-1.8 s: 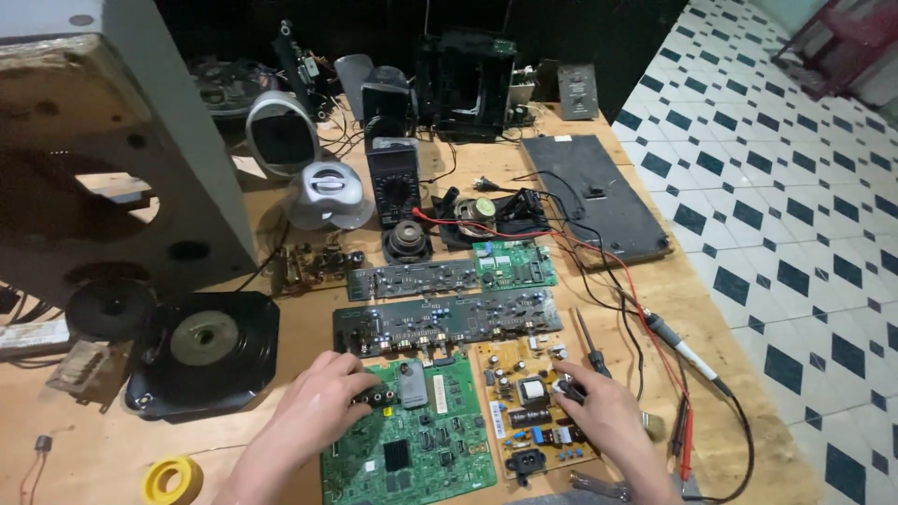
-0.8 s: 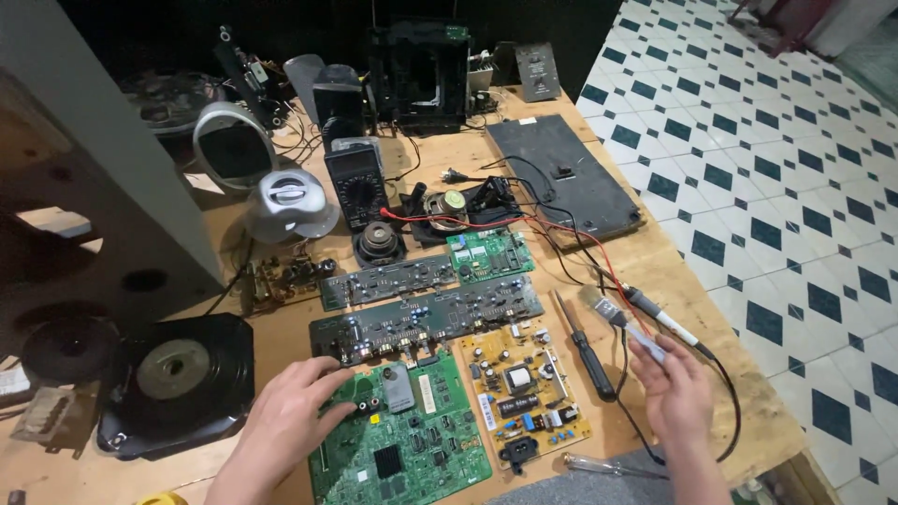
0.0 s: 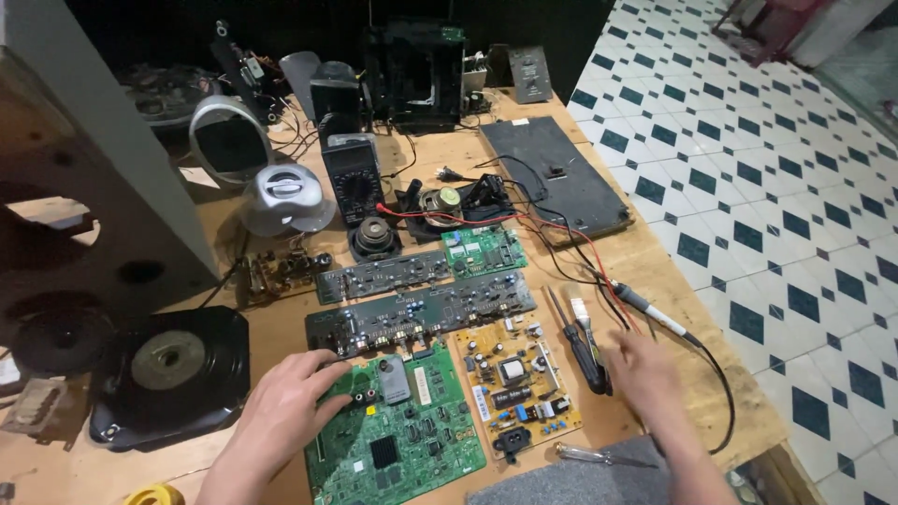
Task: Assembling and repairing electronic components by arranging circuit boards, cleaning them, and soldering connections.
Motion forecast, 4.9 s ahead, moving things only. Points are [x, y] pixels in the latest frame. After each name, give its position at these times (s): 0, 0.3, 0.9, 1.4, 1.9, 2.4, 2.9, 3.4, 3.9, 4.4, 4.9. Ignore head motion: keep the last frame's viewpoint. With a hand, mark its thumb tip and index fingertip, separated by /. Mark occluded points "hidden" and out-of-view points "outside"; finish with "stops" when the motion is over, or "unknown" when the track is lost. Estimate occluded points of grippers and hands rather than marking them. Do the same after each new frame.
small cleaning brush: [591, 341] [591, 341] [583, 322] [586, 324] [609, 333] [630, 341] [741, 283] [711, 272] [696, 350] [802, 320] [635, 378]
grey and white soldering iron: [647, 307] [640, 312] [624, 307] [607, 309] [581, 309] [558, 290] [538, 284] [538, 283] [539, 294] [530, 296] [526, 298]
black-handled screwdriver: [578, 345] [578, 345] [563, 303] [585, 337] [605, 368] [555, 347] [538, 341] [538, 344] [541, 354] [530, 353] [526, 356]
red and black multimeter probes: [655, 395] [655, 395] [644, 403] [633, 409] [633, 407] [578, 392] [559, 388] [555, 388] [563, 401] [553, 400] [552, 404]
left hand: [346, 400]/[348, 366] [357, 380]/[356, 347] [627, 347]/[583, 310] [621, 337]/[561, 312] [608, 313]/[580, 308] [584, 295]/[569, 274] [560, 279]/[546, 264] [566, 289]/[548, 274] [567, 299]/[551, 282] [554, 295]/[539, 278] [552, 300]/[540, 277]
right hand: [603, 349]/[609, 334] [633, 346]/[658, 302] [627, 345]/[630, 318] [613, 353]/[614, 314] [616, 352]/[598, 322] [647, 353]/[651, 350] [752, 295]/[742, 302] [759, 309]/[746, 292] [724, 373]/[723, 359] [832, 320]/[827, 333] [630, 371]/[623, 386]

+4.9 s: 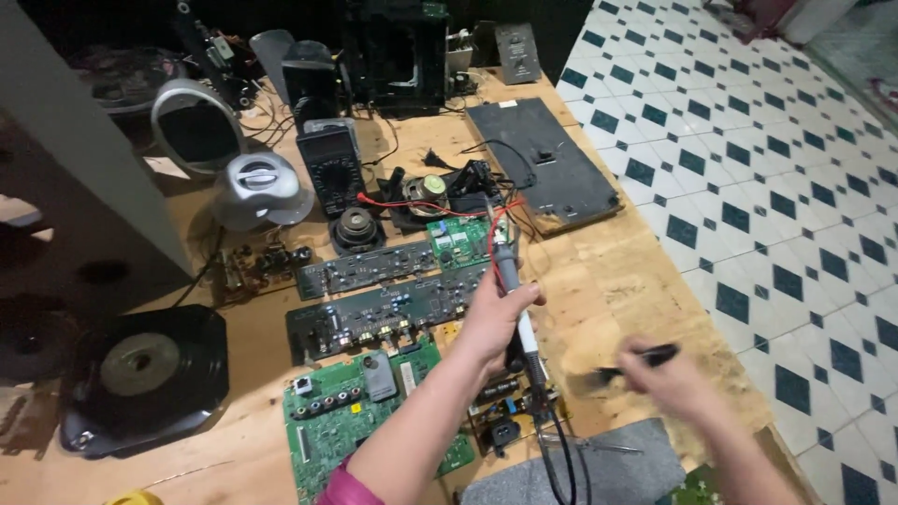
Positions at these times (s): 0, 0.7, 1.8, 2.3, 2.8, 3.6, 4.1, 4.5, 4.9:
small cleaning brush: [626, 366] [665, 348] [658, 303] [759, 410] [816, 433] [672, 322] [689, 342] [689, 344] [628, 351]
grey and white soldering iron: [515, 290] [529, 305] [540, 306] [576, 310] [572, 312] [611, 312] [616, 296] [611, 290] [606, 307]
black-handled screwdriver: [515, 351] [528, 362] [537, 365] [566, 364] [574, 361] [567, 340] [564, 330] [564, 330] [558, 325]
red and black multimeter probes: [542, 400] [541, 406] [546, 401] [586, 408] [588, 398] [611, 397] stops
left hand: [541, 293]/[529, 267] [555, 294]/[543, 270] [565, 305]/[551, 283] [589, 304]/[571, 298] [588, 305]/[567, 289] [629, 335]/[600, 297] [486, 315]/[472, 263] [296, 327]/[285, 297] [219, 347]/[205, 326]
right hand: [621, 360]/[614, 376] [667, 329]/[661, 358] [659, 300]/[635, 309] [761, 403]/[766, 420] [820, 427]/[811, 415] [648, 332]/[653, 307] [615, 321]/[623, 289] [614, 307]/[622, 286] [544, 335]/[550, 305]

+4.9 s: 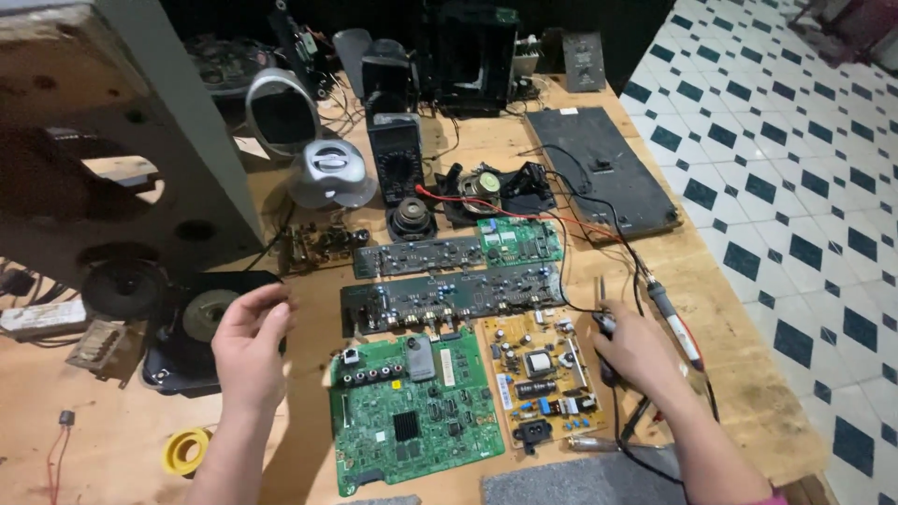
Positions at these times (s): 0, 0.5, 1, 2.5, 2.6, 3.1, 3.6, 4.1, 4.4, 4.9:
small cleaning brush: [676, 368] [768, 323] [719, 322] [640, 303] [641, 293] [599, 291] [579, 283] [615, 272] [603, 289] [672, 296]
black-handled screwdriver: [603, 332] [591, 349] [591, 349] [591, 349] [591, 349] [591, 349] [597, 350] [630, 342] [615, 327] [615, 327]
left hand: [287, 308]/[277, 288] [270, 312]/[273, 301] [253, 310]/[251, 298] [266, 315]/[260, 299] [268, 316]/[262, 299] [268, 317]/[263, 299] [270, 318]/[263, 300] [271, 322]/[264, 302] stops
right hand: [589, 341]/[597, 312] [825, 300]/[786, 298] [748, 350]/[745, 339] [637, 338]/[644, 304] [635, 332]/[645, 296] [590, 334]/[596, 316] [578, 319]/[580, 309] [616, 302]/[618, 306] [597, 309]/[611, 302] [667, 312]/[653, 309]

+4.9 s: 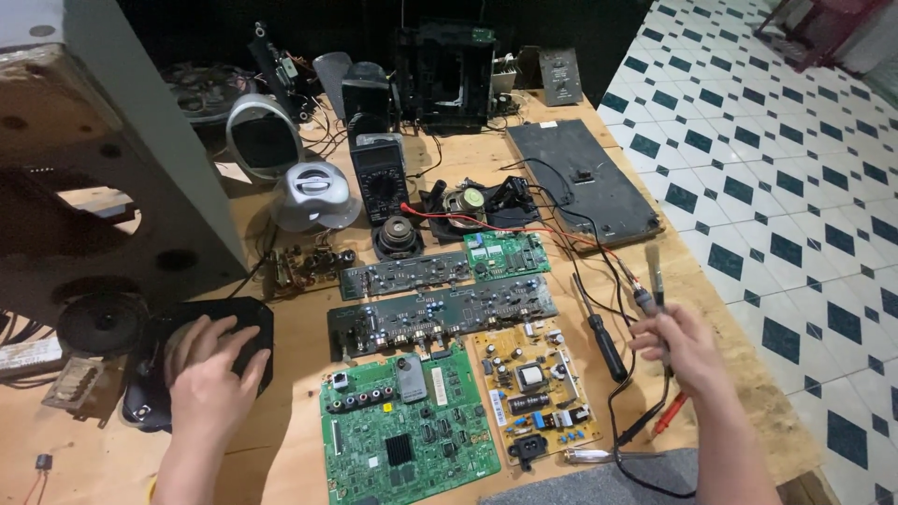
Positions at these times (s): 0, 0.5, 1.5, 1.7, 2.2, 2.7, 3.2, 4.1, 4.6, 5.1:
small cleaning brush: [659, 302] [632, 328] [584, 337] [585, 350] [585, 350] [600, 313] [609, 330] stops
black-handled screwdriver: [602, 337] [602, 337] [602, 337] [602, 337] [622, 323] [618, 309] [628, 332] stops
red and black multimeter probes: [655, 418] [655, 418] [655, 418] [655, 418] [655, 418] [655, 418] [655, 418] [655, 418] [655, 418] [679, 426]
clear tester screwdriver: [602, 456] [602, 456] [602, 456] [602, 456] [602, 456] [602, 456] [600, 465] [817, 438] [612, 434] [612, 434]
right hand: [656, 318]/[642, 315] [648, 352]/[648, 365] [589, 349]/[597, 310] [619, 328]/[621, 310] [612, 327]/[625, 302] [608, 343]/[598, 318] [609, 470]/[599, 450] [809, 413]/[798, 427] [665, 420]/[669, 395] [684, 378]/[698, 367]

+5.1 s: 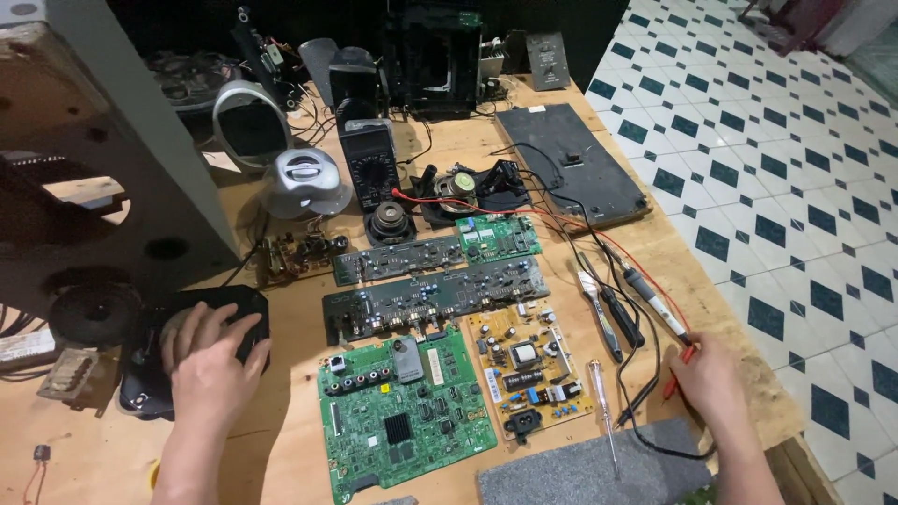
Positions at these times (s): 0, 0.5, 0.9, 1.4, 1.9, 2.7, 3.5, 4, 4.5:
red and black multimeter probes: [662, 384] [648, 393] [646, 400] [697, 377] [691, 371] [687, 373] [687, 373] [691, 364] [687, 377]
right hand: [671, 352]/[684, 341] [647, 368]/[676, 331] [654, 366]/[676, 323] [679, 360]/[728, 316] [678, 348]/[700, 311] [634, 408]/[632, 418] [740, 365]/[739, 374] [684, 365]/[687, 365] [676, 315]/[688, 308]

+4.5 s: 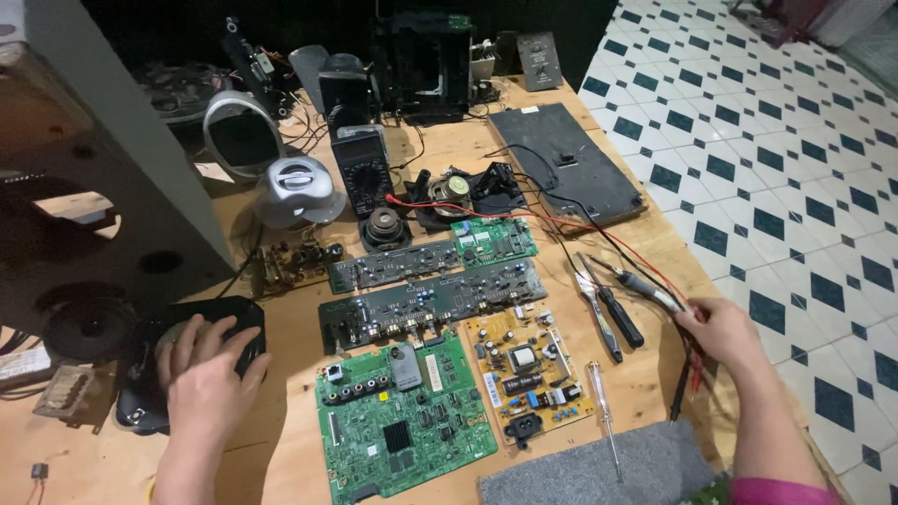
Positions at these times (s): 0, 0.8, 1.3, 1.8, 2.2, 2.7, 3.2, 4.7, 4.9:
red and black multimeter probes: [689, 375] [683, 381] [683, 382] [679, 382] [681, 381] [682, 380] [676, 380] [678, 388] [675, 387]
right hand: [676, 313]/[688, 305] [691, 301]/[686, 305] [691, 304]/[688, 307] [674, 320]/[674, 317] [683, 306]/[677, 315] [705, 302]/[704, 310] [671, 310]/[680, 303] [670, 349]/[687, 360] [686, 341]/[687, 337]

